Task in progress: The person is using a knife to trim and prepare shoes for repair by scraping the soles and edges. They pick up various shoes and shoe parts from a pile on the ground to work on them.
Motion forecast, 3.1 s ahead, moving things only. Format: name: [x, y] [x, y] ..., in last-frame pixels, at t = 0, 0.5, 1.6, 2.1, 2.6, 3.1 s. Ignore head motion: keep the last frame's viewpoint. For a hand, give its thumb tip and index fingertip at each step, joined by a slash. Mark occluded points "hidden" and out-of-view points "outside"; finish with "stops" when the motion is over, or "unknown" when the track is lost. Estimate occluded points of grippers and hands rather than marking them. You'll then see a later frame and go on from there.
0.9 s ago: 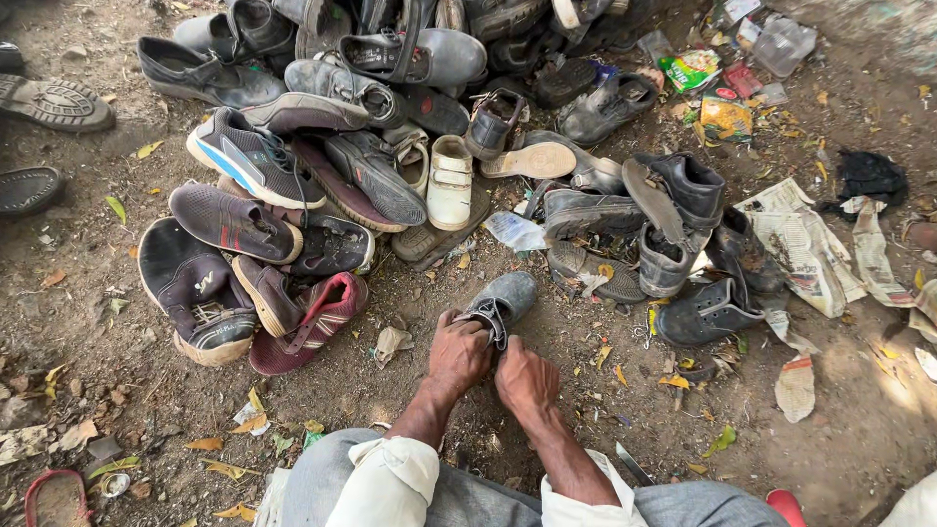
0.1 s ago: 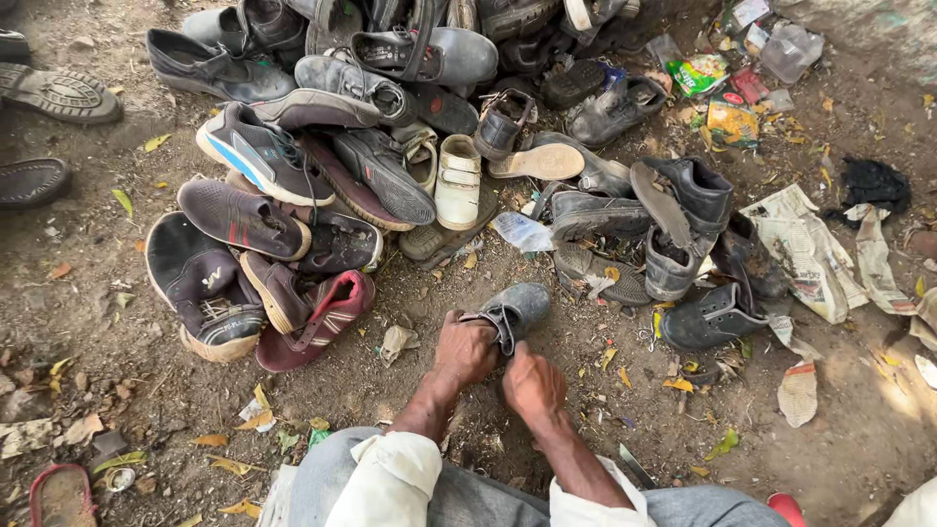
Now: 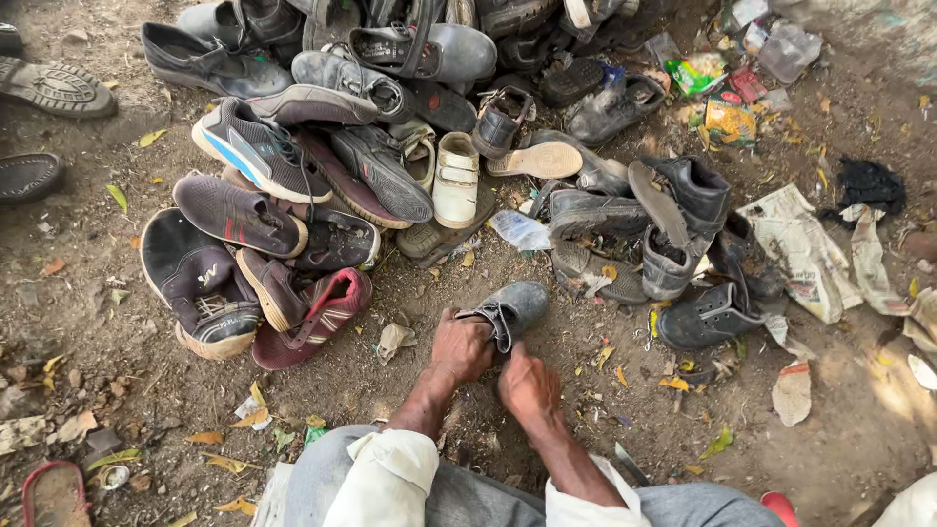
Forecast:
small grey lace-up shoe: [507, 313] [515, 317] [505, 309] [503, 308] [485, 287] [483, 295]
right hand: [518, 358]/[518, 358] [511, 362]/[516, 353] [498, 367]/[490, 371] [495, 367]/[490, 372] [497, 359]/[493, 369] [490, 367]/[484, 379]

